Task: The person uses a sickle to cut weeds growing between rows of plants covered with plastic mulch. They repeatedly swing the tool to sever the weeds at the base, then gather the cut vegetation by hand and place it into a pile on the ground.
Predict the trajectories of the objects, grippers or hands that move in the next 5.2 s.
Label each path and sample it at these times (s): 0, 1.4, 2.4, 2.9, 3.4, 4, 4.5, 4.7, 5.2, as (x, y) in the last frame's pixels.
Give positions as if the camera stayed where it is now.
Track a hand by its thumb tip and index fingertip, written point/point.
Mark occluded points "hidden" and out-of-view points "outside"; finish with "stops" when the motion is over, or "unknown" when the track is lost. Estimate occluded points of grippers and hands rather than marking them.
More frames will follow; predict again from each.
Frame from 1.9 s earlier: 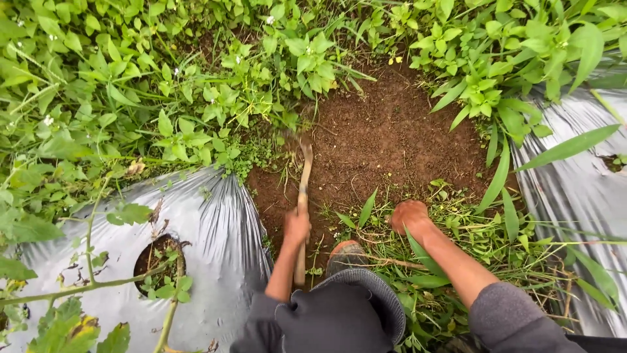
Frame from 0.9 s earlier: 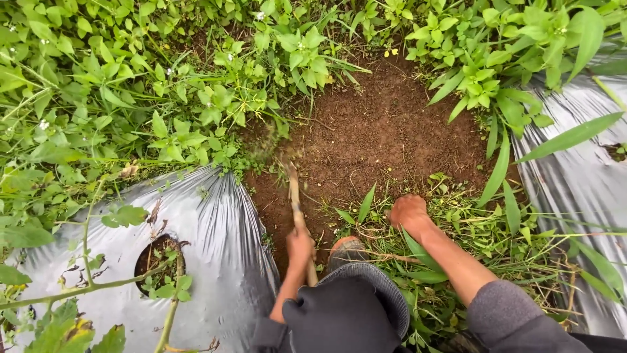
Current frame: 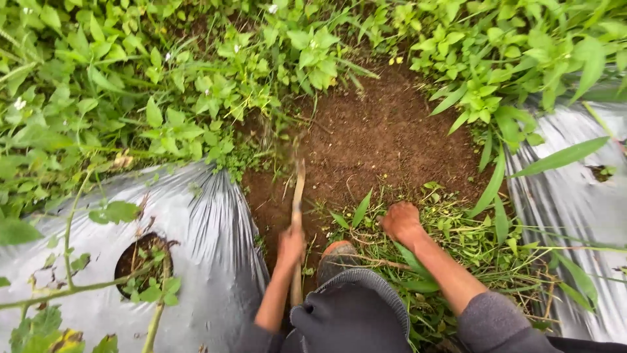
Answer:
sickle with wooden handle: (297, 206) (292, 213) (298, 223) (305, 172) (298, 164) (294, 206) (288, 211) (308, 235) (312, 283)
left hand: (296, 216)/(305, 238) (293, 218)/(305, 237) (298, 234)/(307, 258) (305, 173)/(314, 193) (297, 167)/(311, 185) (296, 211)/(307, 231) (284, 220)/(298, 244) (303, 245)/(310, 274) (311, 298)/(317, 325)
right hand: (381, 222)/(397, 222) (391, 223)/(398, 224) (363, 159)/(377, 144) (382, 155)/(394, 137) (380, 145)/(373, 120) (383, 144)/(377, 120) (338, 132)/(354, 126) (305, 138)/(283, 123) (245, 145)/(250, 127)

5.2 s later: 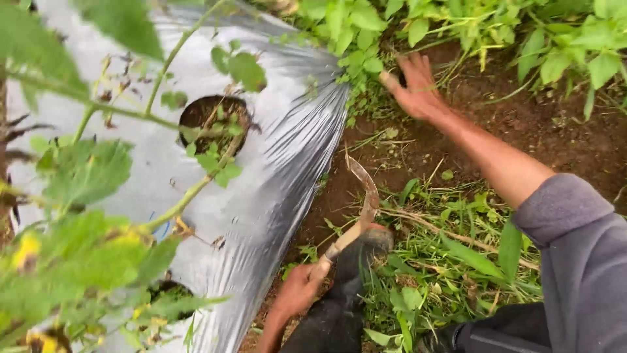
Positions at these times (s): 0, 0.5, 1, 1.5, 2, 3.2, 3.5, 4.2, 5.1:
sickle with wooden handle: (333, 251) (333, 222) (389, 196) (353, 173) (374, 139) (318, 228) (321, 228) (327, 201) (325, 197)
small tuft of cut weeds: (407, 78) (396, 146) (401, 204) hidden hidden hidden hidden hidden hidden
left hand: (325, 264)/(312, 286) (332, 250)/(324, 253) (376, 226)/(388, 192) (354, 211)/(341, 179) (369, 179)/(362, 170) (323, 254)/(316, 261) (326, 255)/(320, 255) (334, 231)/(328, 235) (331, 224)/(330, 220)
right hand: (383, 73)/(396, 52) (414, 160)/(401, 155) (411, 216)/(408, 208) (473, 90)/(462, 79) (442, 194)/(435, 193) (388, 120)/(393, 87) (384, 97)/(365, 77) (365, 105)/(339, 59) (406, 76)/(397, 82)

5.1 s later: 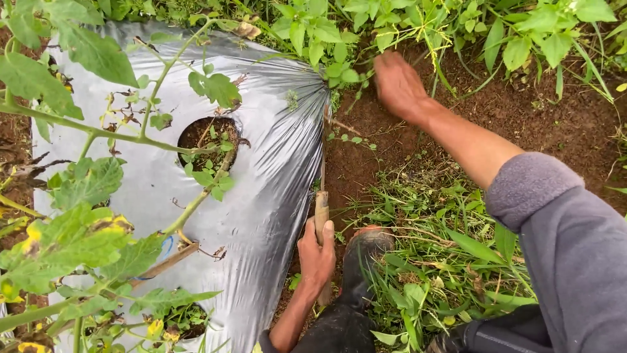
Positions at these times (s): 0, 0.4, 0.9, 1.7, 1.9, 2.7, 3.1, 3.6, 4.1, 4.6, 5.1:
sickle with wooden handle: (322, 199) (339, 145) (346, 113) (358, 124) (331, 122) (350, 112) (356, 118) (339, 171) (339, 168) (394, 198) (377, 178)
small sprig of cut weeds: hidden hidden hidden hidden hidden hidden hidden (358, 81) (383, 137) (402, 214) (400, 219)
left hand: (329, 224)/(330, 222) (346, 167)/(350, 174) (352, 129)/(353, 137) (367, 152)/(359, 147) (336, 157)/(337, 147) (359, 123)/(366, 136) (353, 128)/(367, 144) (342, 187)/(352, 206) (343, 186)/(343, 184) (391, 220)/(385, 218) (375, 202)/(370, 194)
right hand: (386, 77)/(378, 83) (361, 76)/(357, 76) (414, 86)/(412, 90) (446, 97)/(441, 81) (457, 93)/(451, 76) (437, 100)/(438, 79) (423, 100)/(424, 78) (358, 98)/(359, 79) (393, 167)/(392, 156) (406, 223)/(415, 220) (412, 238)/(412, 216)

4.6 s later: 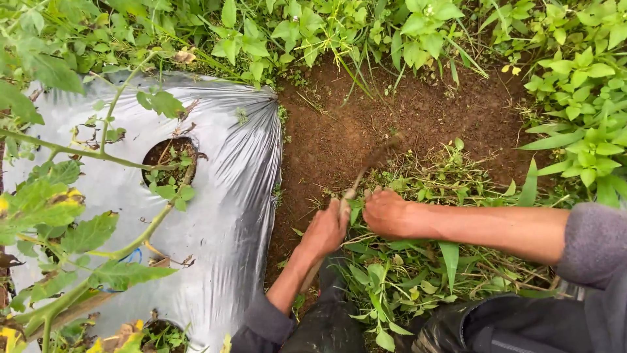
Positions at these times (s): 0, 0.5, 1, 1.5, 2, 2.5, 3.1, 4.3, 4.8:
sickle with wooden handle: (350, 194) (332, 179) (324, 193) (321, 177) (297, 121) (327, 79) (320, 160) (340, 121) (328, 136)
bunch of leafy weeds and grass: (424, 27) (424, 27) (424, 27) (424, 27) (424, 27) (424, 26) (436, 42) (427, 51) (446, 44)
left hand: (349, 213)/(347, 215) (333, 200)/(330, 194) (330, 215)/(328, 222) (327, 200)/(311, 195) (302, 133)/(306, 142) (335, 89)/(331, 104) (324, 167)/(318, 184) (343, 130)/(332, 139) (341, 136)/(333, 153)
right hand: (363, 214)/(374, 212) (367, 224)/(366, 206) (339, 146)/(353, 114) (377, 157)/(378, 152) (333, 58)/(309, 37) (383, 38)/(393, 50) (398, 44)/(402, 47) (406, 66)/(425, 84) (431, 51)/(437, 43)

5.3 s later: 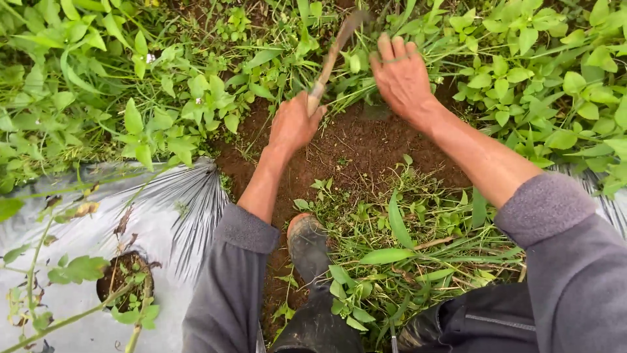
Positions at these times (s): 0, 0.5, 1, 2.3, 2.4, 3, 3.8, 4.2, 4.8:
sickle with wooden handle: (317, 91) (313, 119) (298, 195) (350, 153) (353, 133) (343, 113) (325, 154) (427, 92) (373, 84)
bunch of leafy weeds and grass: (387, 74) (380, 86) (369, 163) hidden hidden hidden hidden hidden hidden
left hand: (323, 110)/(313, 111) (311, 139)/(307, 138) (301, 210)/(292, 210) (346, 160)/(334, 162) (350, 139)/(337, 139) (339, 125)/(327, 131) (302, 176)/(309, 165) (178, 221)/(167, 226) (179, 220)/(150, 213)
right hand: (386, 63)/(383, 51) (379, 79)/(373, 78) (368, 154)/(366, 151) (359, 257)/(353, 222) (361, 249)/(352, 221) (354, 239)/(352, 220) (323, 176)/(330, 163) (432, 128)/(447, 132) (382, 119)/(395, 121)

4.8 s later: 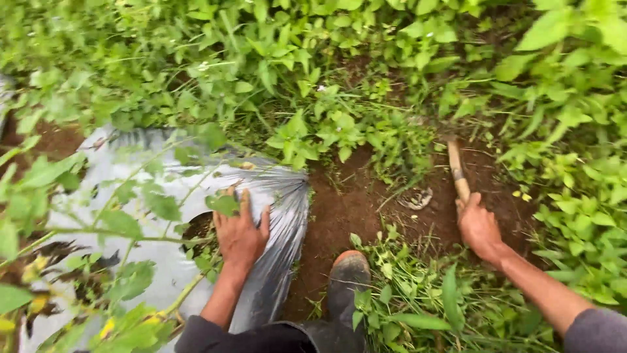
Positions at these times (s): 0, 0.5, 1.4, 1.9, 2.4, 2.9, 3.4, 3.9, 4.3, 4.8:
sickle with wooden handle: (458, 174) (490, 140) (457, 161) (477, 150) (460, 200) (466, 221) (502, 173) (510, 201) (513, 170) (524, 177)
right hand: (455, 204)/(464, 210) (481, 173)/(484, 178) (459, 192)/(462, 197) (467, 187)/(471, 191) (468, 230)/(472, 233) (471, 254)/(478, 259) (492, 209)/(499, 212) (516, 230)/(531, 227) (497, 207)/(508, 211) (512, 208)/(515, 210)

